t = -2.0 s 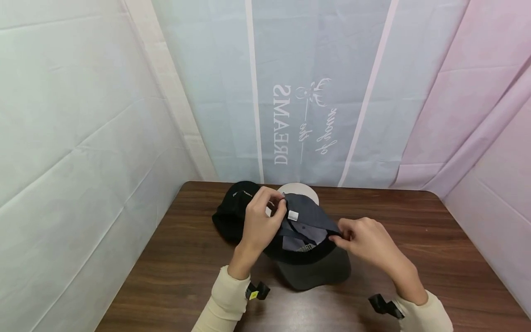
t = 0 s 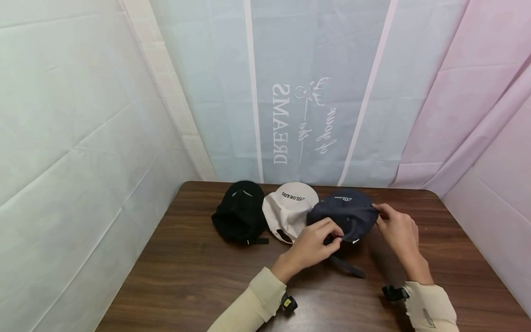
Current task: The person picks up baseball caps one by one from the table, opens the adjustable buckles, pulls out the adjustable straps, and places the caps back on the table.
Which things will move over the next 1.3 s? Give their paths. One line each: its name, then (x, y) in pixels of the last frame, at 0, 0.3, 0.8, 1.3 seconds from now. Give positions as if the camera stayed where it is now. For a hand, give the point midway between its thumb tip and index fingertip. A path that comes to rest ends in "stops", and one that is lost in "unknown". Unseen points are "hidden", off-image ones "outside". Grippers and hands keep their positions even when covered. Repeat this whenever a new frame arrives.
left hand: (347, 240) (351, 241) (357, 246) (353, 247)
right hand: (381, 211) (383, 214) (382, 222) (383, 223)

